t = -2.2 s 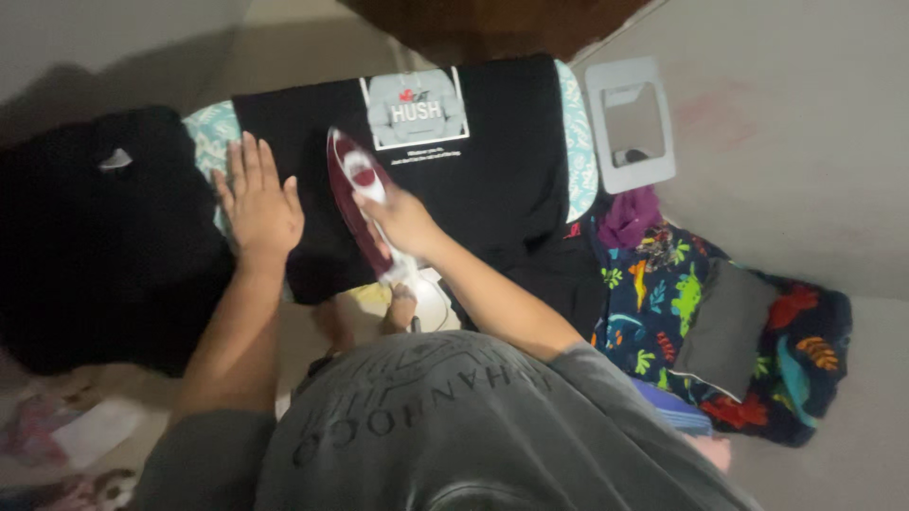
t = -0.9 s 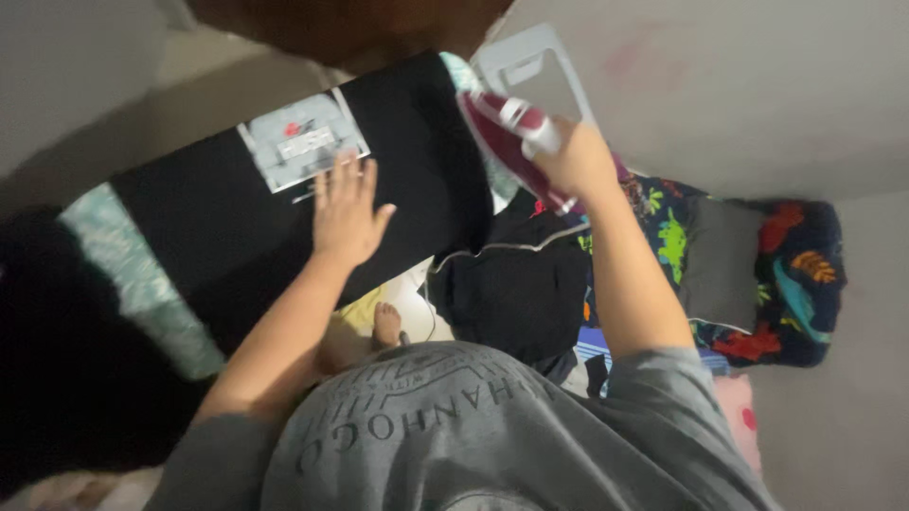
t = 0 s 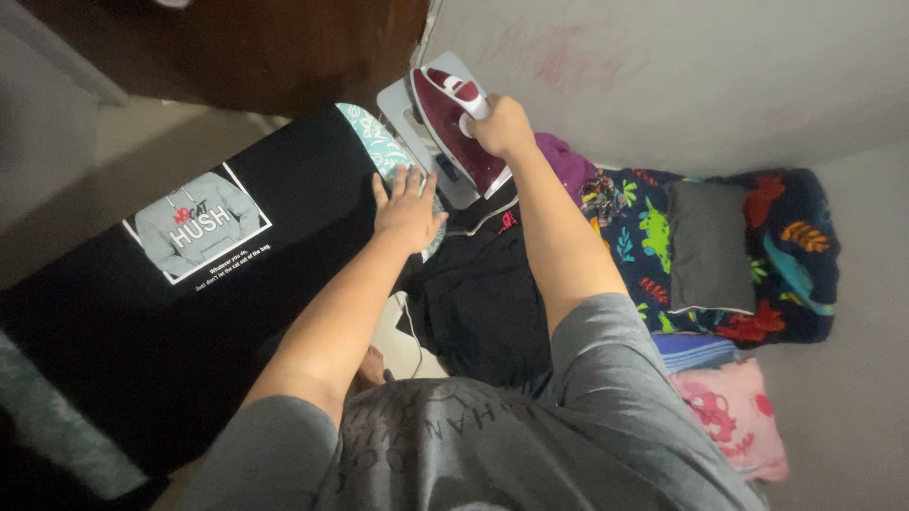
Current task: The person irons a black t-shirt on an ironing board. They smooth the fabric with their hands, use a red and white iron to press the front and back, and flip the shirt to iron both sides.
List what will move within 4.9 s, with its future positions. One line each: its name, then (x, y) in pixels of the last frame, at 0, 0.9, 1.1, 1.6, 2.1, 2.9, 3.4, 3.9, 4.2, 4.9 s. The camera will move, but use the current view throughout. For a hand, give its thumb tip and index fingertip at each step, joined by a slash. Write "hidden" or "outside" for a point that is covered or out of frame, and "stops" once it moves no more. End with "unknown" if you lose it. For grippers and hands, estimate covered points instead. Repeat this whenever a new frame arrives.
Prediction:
red and white iron: (460, 131) (379, 130) stops
black t-shirt with HUSH cat print: (220, 291) (220, 291) (220, 291) (224, 277) (190, 247) (159, 270) (136, 274) outside stops
left hand: (443, 216)/(430, 173) (255, 311)/(220, 276) (197, 335)/(154, 309) (91, 326)/(55, 325) outside (118, 351)/(100, 361) (184, 379)/(143, 378) (245, 274)/(204, 240) (261, 290)/(226, 255) (301, 315)/(269, 262)
right hand: (467, 123)/(483, 111) (257, 275)/(233, 232) (273, 278)/(250, 249) (373, 150)/(382, 143) (352, 69)/(362, 57) (397, 164)/(408, 166) (390, 184)/(405, 169) (255, 262)/(231, 228) (265, 259)/(268, 202) (318, 286)/(290, 243)

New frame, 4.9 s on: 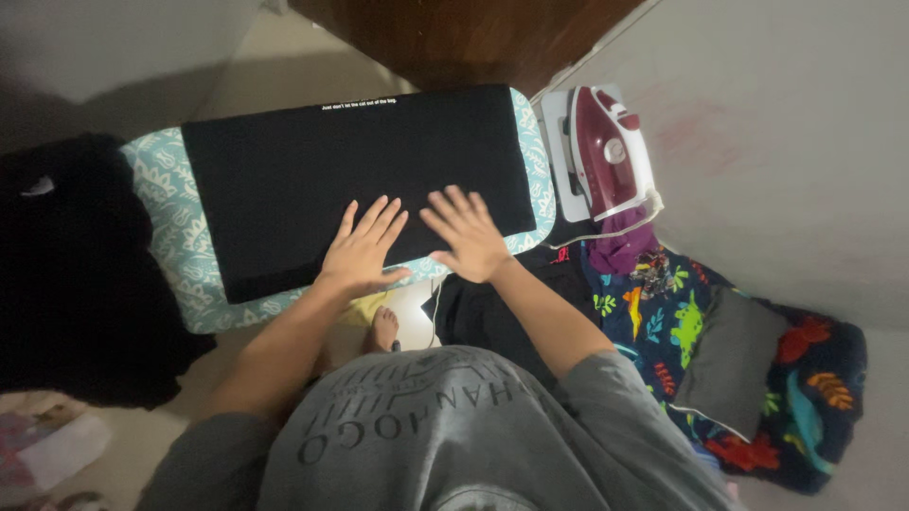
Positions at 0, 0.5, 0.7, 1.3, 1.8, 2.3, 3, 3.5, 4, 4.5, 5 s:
red and white iron: (609, 152) (610, 146) (613, 150) (439, 196) (463, 170) (492, 125) (492, 136) (463, 217) (497, 211) (442, 235) (463, 224)
left hand: (409, 275)/(402, 216) (395, 259)/(403, 240) (406, 247)/(403, 229) (396, 196)/(380, 154) (395, 194)/(380, 150) (396, 196)/(382, 152) (393, 195)/(377, 150) (393, 197)/(379, 154) (352, 207)/(339, 168) (278, 234)/(210, 200) (275, 251)/(251, 246)
right hand: (432, 257)/(428, 208) (622, 143)/(648, 129) (617, 147)/(635, 145) (443, 202)/(442, 195) (475, 173)/(472, 177) (500, 119)/(499, 128) (505, 132)/(500, 147) (465, 232)/(471, 220) (511, 218)/(514, 204) (466, 240)/(461, 227) (498, 221)/(490, 207)

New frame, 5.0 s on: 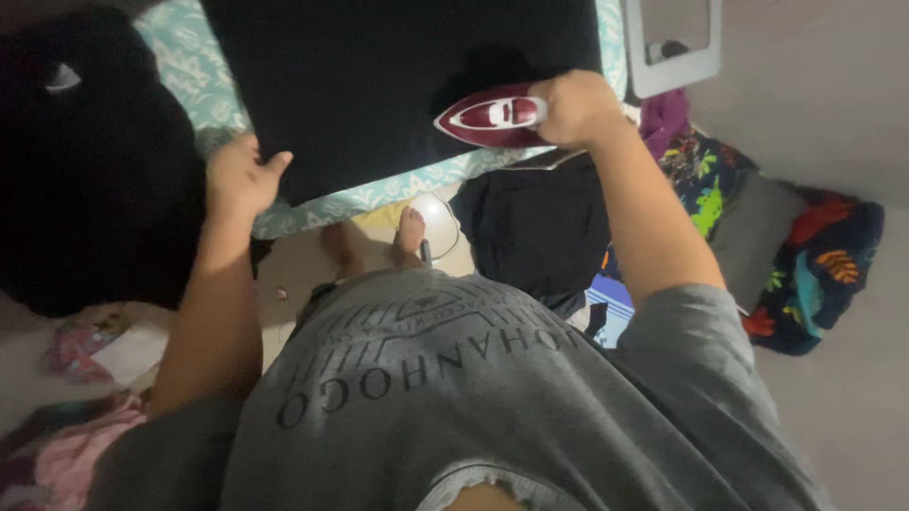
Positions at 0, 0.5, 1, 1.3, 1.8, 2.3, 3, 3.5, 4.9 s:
red and white iron: (514, 116) (475, 132) (500, 42) (401, 39) (391, 28) (397, 84) (334, 75) (346, 116) (476, 136)
left hand: (289, 157)/(261, 151) (325, 68)/(299, 17) (323, 78)/(297, 5) (320, 78)/outside (321, 79)/outside (285, 32)/(279, 22) (260, 15)/(260, 29) (259, 7)/(256, 25) (321, 48)/(289, 1)
right hand: (539, 119)/(529, 103) (500, 139)/(511, 114) (519, 46)/(515, 27) (432, 38)/(419, 23) (415, 27)/(409, 16) (394, 104)/(404, 98) (312, 50)/(329, 83) (329, 113)/(342, 135) (479, 126)/(484, 139)

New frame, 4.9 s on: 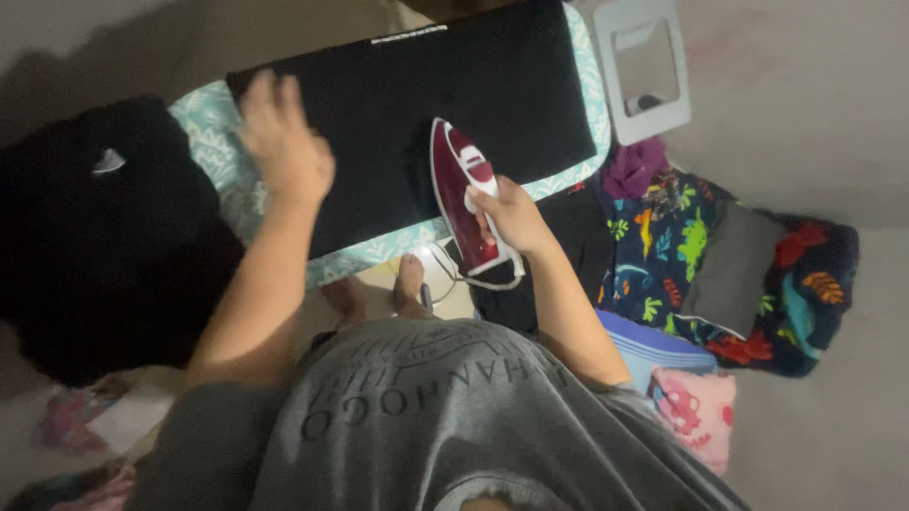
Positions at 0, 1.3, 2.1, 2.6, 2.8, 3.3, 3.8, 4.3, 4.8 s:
red and white iron: (469, 196) (509, 95) (467, 181) (425, 201) (508, 162) (395, 200) (506, 117) (609, 140) (679, 86)
left hand: (314, 123)/(282, 83) (376, 149)/(344, 104) (347, 120)/(346, 103) (340, 107)/(338, 91) (340, 104)/(340, 88) (329, 92)/(336, 94) (333, 102)/(328, 97) (426, 185)/(405, 134) (448, 248)/(454, 184)
right hand: (471, 186)/(476, 197) (507, 67)/(512, 89) (499, 195)/(486, 185) (454, 217)/(446, 202) (542, 177)/(542, 170) (425, 199)/(421, 191) (513, 115)/(521, 118) (622, 135)/(634, 127) (692, 80)/(705, 73)

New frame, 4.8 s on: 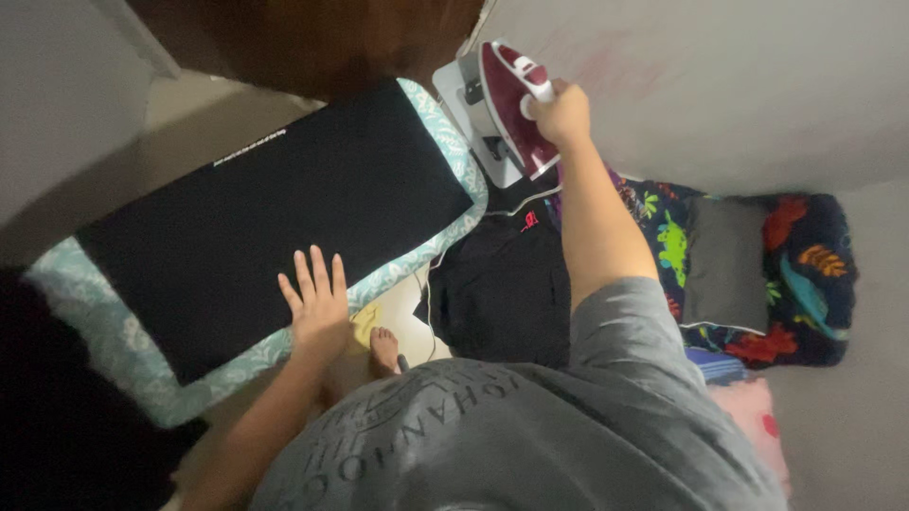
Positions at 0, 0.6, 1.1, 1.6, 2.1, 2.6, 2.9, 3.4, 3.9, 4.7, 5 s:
red and white iron: (521, 109) (519, 123) (543, 166) (552, 141) stops
black t-shirt with HUSH cat print: (277, 227) (277, 227) (277, 227) (308, 235) (299, 196) (293, 215) (343, 283) (251, 252) (289, 246) (311, 290) (335, 272)
left hand: (346, 317)/(333, 256) (330, 307)/(338, 270) (332, 324)/(344, 286) (238, 322)/(205, 301) (145, 191)/(153, 191) (56, 269)/(60, 268) (221, 376)/(198, 383) (381, 193)/(340, 129) (344, 161)/(349, 152) (129, 278)/(155, 259) (202, 297)/(181, 292)
right hand: (529, 102)/(542, 92) (529, 114)/(540, 103) (547, 161)/(565, 154) (470, 211)/(489, 186) (451, 114)/(449, 110) (590, 232)/(569, 163) (503, 298)/(499, 289) (328, 329)/(321, 310) (396, 217)/(399, 199) (486, 205)/(469, 171) (466, 144)/(466, 121)

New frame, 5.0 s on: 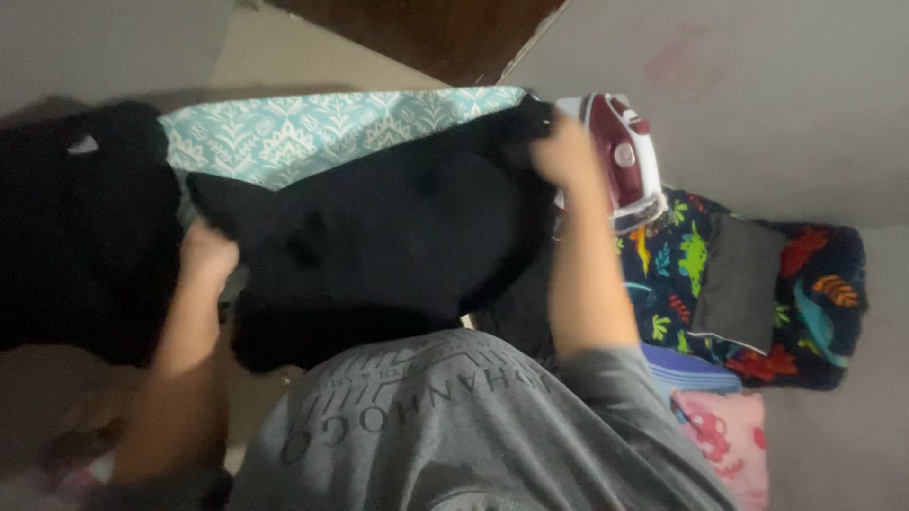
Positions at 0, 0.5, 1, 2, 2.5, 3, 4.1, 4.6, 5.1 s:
black t-shirt with HUSH cat print: (384, 241) (369, 204) (354, 205) (365, 233) (371, 202) (360, 197) (360, 215) (393, 217) (373, 216)
left hand: (244, 236)/(223, 226) (379, 253)/(382, 227) (241, 156)/(226, 153) (219, 174)/(213, 174) (363, 199)/(345, 155) (282, 188)/(241, 150) (478, 225)/(476, 177) (512, 218)/(509, 169) (402, 217)/(395, 170)
right hand: (541, 144)/(546, 120) (472, 161)/(485, 108) (429, 124)/(434, 116) (538, 139)/(537, 136) (396, 189)/(405, 147) (435, 169)/(467, 132) (523, 203)/(557, 177) (583, 204)/(603, 183) (386, 242)/(397, 190)

